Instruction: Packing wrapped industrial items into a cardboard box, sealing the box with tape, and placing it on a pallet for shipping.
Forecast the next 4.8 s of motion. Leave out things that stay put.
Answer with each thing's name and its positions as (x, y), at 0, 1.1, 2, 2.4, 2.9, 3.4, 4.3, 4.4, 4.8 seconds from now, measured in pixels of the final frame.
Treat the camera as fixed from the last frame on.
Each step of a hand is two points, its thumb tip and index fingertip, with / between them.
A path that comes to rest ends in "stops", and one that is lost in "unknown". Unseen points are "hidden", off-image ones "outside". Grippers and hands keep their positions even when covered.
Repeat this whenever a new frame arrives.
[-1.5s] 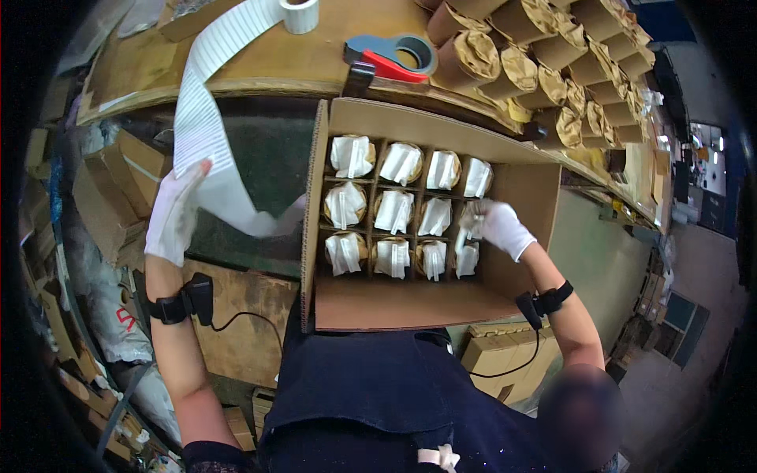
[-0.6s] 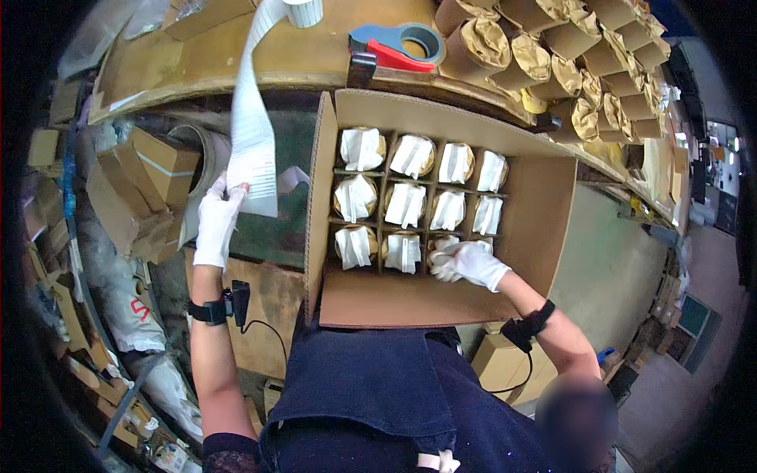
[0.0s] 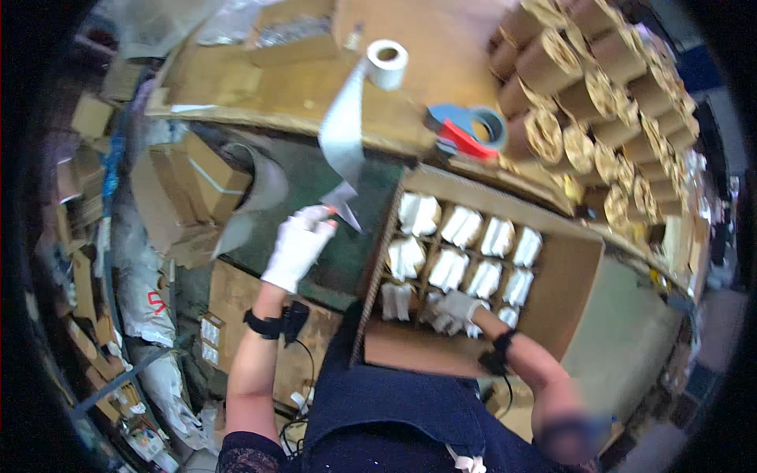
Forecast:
bunch of small clear bags with metal rings: (292, 31) (297, 42) (373, 108) (423, 237) (438, 266) (438, 268) (431, 276) (429, 277) (427, 282)
left hand: (328, 221)/(330, 207) (311, 44)/(317, 31) (377, 103)/(395, 90) (431, 237)/(439, 224) (442, 281)/(447, 265) (445, 272)/(445, 254) (442, 271)/(445, 272) (443, 272)/(445, 274) (427, 265)/(432, 268)
right hand: (436, 313)/(438, 313) (433, 285)/(436, 282) (456, 236)/(449, 237) (492, 264)/(488, 264) (471, 291)/(482, 282) (492, 259)/(489, 259) (461, 245)/(459, 250) (461, 240)/(459, 245) (447, 255)/(443, 260)

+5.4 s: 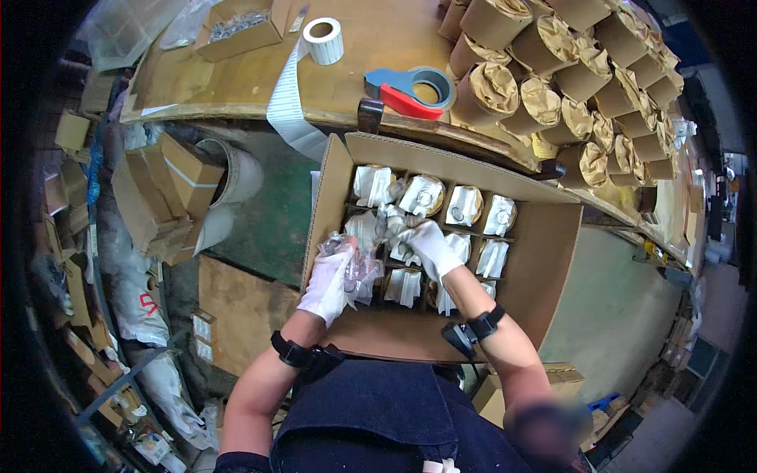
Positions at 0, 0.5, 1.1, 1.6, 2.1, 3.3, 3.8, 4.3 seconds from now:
bunch of small clear bags with metal rings: (351, 266) (374, 289) (378, 292) (380, 298) (380, 308) (406, 290) (396, 291) (407, 290)
left hand: (353, 241)/(359, 250) (385, 261)/(388, 283) (390, 272)/(381, 296) (387, 277)/(377, 303) (398, 287)/(383, 309) (419, 287)/(421, 279) (408, 287)/(410, 282) (416, 287)/(420, 283)
right hand: (392, 230)/(388, 233) (390, 272)/(388, 271) (414, 251)/(412, 255) (463, 252)/(474, 246) (475, 262)/(479, 261) (424, 284)/(430, 280) (452, 293)/(454, 288) (460, 297)/(458, 292)

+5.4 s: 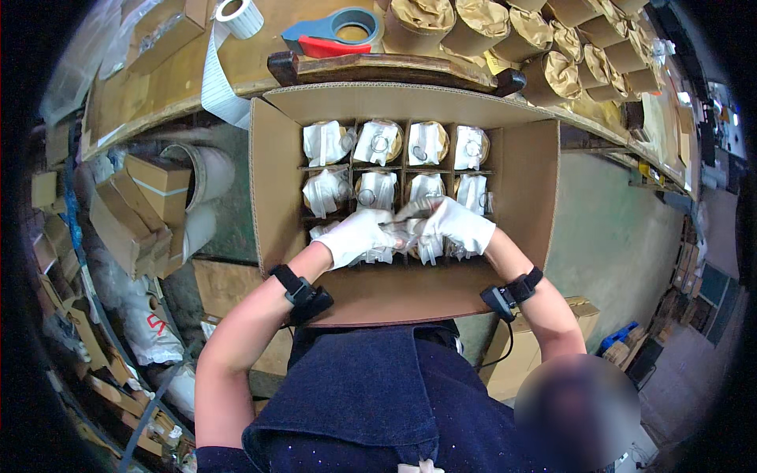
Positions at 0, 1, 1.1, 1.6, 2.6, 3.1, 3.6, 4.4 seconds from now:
bunch of small clear bags with metal rings: (400, 233) (366, 241) (358, 235) (257, 254) (132, 34) (163, 31) (163, 31) hidden
left hand: (399, 238)/(398, 232) (369, 242)/(364, 241) (361, 234)/(363, 227) (264, 206)/(271, 206) (94, 43)/(117, 28) (150, 149)/(163, 143) (307, 307)/(307, 307) (590, 280)/(578, 270)
right hand: (412, 231)/(402, 224) (440, 239)/(447, 234) (421, 229)/(424, 224) (363, 240)/(367, 232) (426, 197)/(424, 199) (496, 166)/(490, 161) (572, 229)/(570, 219) (583, 284)/(580, 280)

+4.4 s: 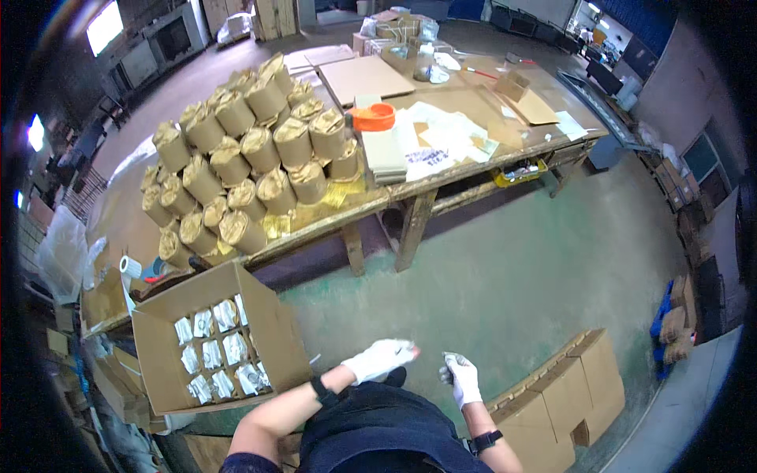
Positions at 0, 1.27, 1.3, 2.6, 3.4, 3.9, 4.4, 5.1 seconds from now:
flat cardboard sheet: (364, 79) (364, 79) (364, 79) (346, 63) (205, 342) (212, 353) (198, 345) (198, 345)
left hand: (416, 355)/(413, 352) (370, 74)/(371, 80) (370, 74)/(370, 79) (368, 93)/(348, 101) (353, 440)/(356, 426) (267, 421)/(270, 414) (178, 420)/(152, 411) (218, 415)/(215, 400)
right hand: (450, 358)/(446, 356) (433, 93)/(430, 95) (427, 93)/(424, 96) (392, 80)/(386, 90) (236, 330)/(243, 329) (243, 315)/(234, 298) (255, 320)/(243, 320) (216, 368)/(203, 356)

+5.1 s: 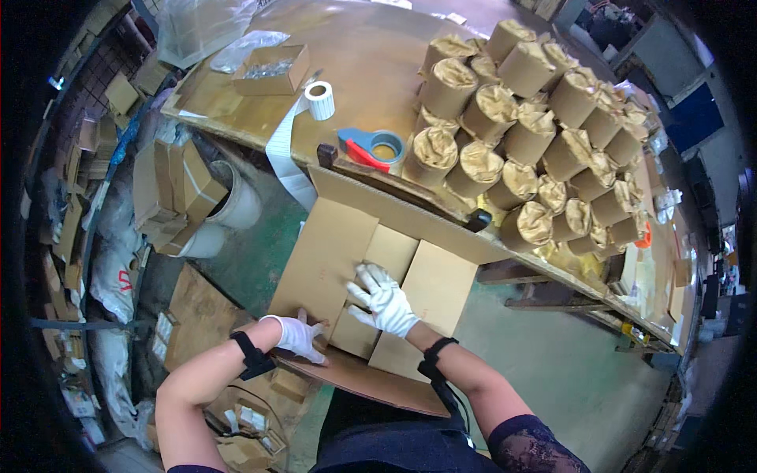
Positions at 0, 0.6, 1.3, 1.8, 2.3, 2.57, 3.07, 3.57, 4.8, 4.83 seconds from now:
blue and red tape dispenser: (371, 149) (371, 149) (371, 149) (362, 146) (405, 278) (416, 314) (362, 290) (325, 274) (424, 119) (407, 113)
left hand: (323, 365)/(314, 329) (363, 302)/(349, 265) (348, 266)/(316, 244) (369, 275)/(348, 245) (371, 274)/(352, 244) (356, 269)/(347, 249) (318, 264)/(321, 266) (303, 252)/(290, 243) (293, 339)/(291, 330) (280, 342)/(277, 332)
right hand: (356, 309)/(352, 286) (454, 238)/(452, 232) (421, 309)/(433, 308) (374, 154)/(395, 154) (420, 285)/(432, 291) (422, 322)/(432, 325) (374, 314)/(388, 307) (327, 280)/(354, 290) (430, 141)/(441, 144) (405, 136)/(424, 136)

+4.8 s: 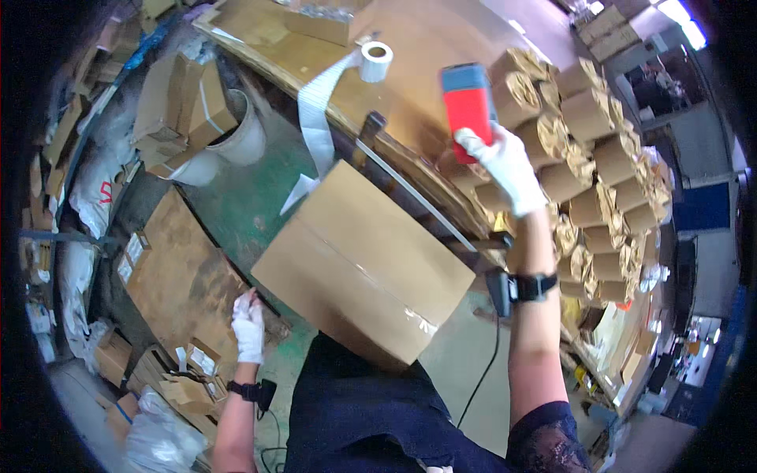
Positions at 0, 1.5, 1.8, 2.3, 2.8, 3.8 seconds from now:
large cardboard box of wrapped parts: (363, 265) (364, 322) (360, 310) (377, 348) (439, 435) outside
blue and red tape dispenser: (468, 111) (413, 127) (413, 127) (413, 127) hidden hidden
right hand: (460, 134)/(473, 138) (436, 305)/(426, 302) (423, 288)/(414, 283) (447, 367)/(440, 354) (446, 460)/(448, 450) outside

